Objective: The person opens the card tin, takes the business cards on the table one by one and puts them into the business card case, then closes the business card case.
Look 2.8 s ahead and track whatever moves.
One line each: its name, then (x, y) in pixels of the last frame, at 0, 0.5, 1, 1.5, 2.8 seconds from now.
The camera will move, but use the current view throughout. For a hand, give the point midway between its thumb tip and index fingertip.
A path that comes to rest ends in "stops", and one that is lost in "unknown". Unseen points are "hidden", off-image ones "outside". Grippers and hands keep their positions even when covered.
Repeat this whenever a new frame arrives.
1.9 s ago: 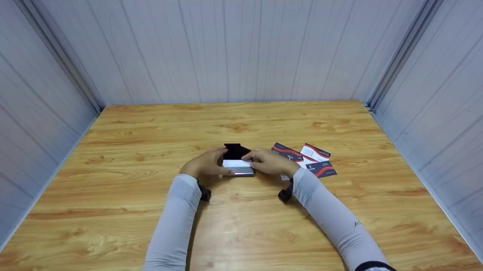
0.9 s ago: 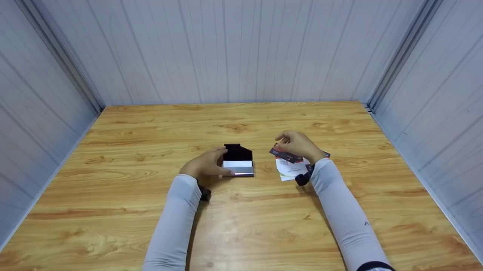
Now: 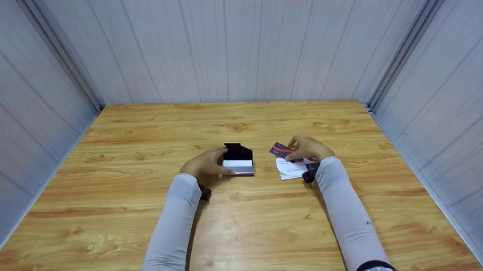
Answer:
dark business card with red stripe: (284, 152) (284, 151) (283, 149) (285, 150) (255, 149)
right hand: (285, 151) (284, 151) (283, 148) (285, 141) (259, 141)

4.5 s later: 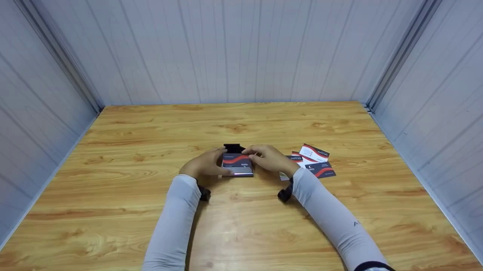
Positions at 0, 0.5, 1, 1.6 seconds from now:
right hand: (243, 154) (243, 159) (243, 161) (260, 146)

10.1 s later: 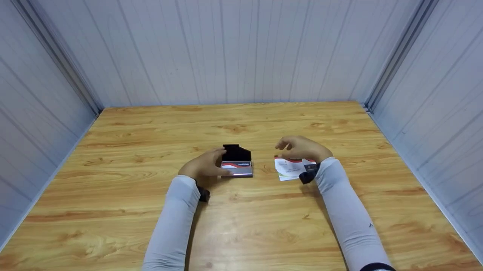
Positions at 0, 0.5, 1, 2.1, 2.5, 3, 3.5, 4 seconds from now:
white business card with green curve: (291, 171) (291, 171) (292, 172) (292, 168) (285, 161) (271, 155) (249, 148) (237, 158)
right hand: (274, 151) (288, 154) (296, 163) (291, 162) (286, 155) (273, 145) (255, 140) (244, 149)

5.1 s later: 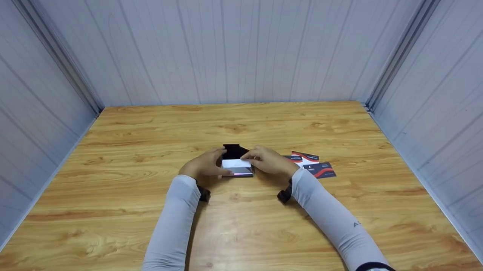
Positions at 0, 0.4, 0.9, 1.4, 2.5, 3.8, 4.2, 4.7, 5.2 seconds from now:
white business card with red and black band: (294, 160) (294, 160) (294, 160) (294, 160) (288, 162) (273, 150) (256, 151) (241, 152) (238, 156)
right hand: (242, 158) (242, 161) (253, 153) (282, 143) (295, 159) (281, 143) (263, 144) (250, 147) (245, 150)

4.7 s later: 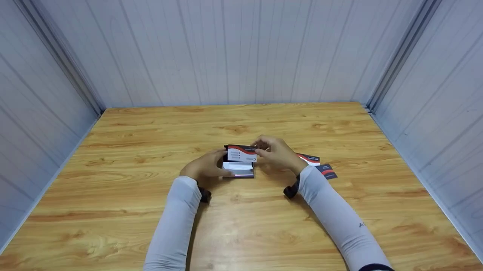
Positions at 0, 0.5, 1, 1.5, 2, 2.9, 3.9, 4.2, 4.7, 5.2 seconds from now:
white business card with red and black band: (242, 154) (239, 157) (238, 161) (238, 165) stops
right hand: (251, 148) (246, 151) (245, 154) (245, 160) (244, 163) (286, 155) (322, 172) (324, 173) (324, 169) (324, 164)

